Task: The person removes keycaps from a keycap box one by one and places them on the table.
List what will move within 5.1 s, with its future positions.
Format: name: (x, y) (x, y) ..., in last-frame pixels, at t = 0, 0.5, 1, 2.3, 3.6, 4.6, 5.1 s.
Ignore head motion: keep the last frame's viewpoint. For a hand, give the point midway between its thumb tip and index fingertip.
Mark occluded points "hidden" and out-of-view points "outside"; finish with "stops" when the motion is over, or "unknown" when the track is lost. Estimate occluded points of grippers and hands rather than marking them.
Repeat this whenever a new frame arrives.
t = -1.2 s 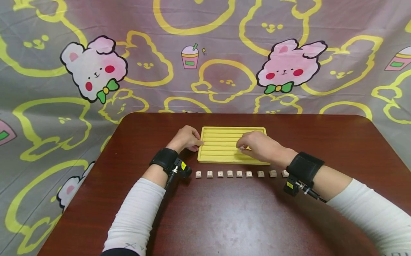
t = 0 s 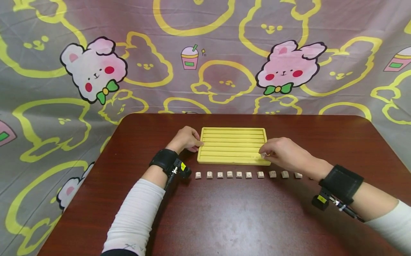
small pale pink keycap: (263, 155) (275, 156) (289, 159) (324, 170) (325, 176) stops
right hand: (251, 156) (262, 158) (275, 161) (309, 169) stops

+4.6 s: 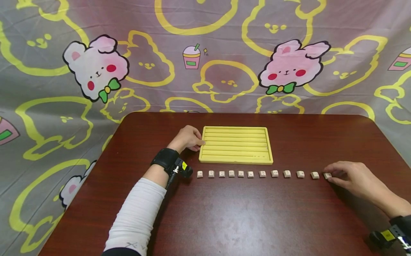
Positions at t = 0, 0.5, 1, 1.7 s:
right hand: (311, 174) (311, 173) (312, 173) (304, 157)

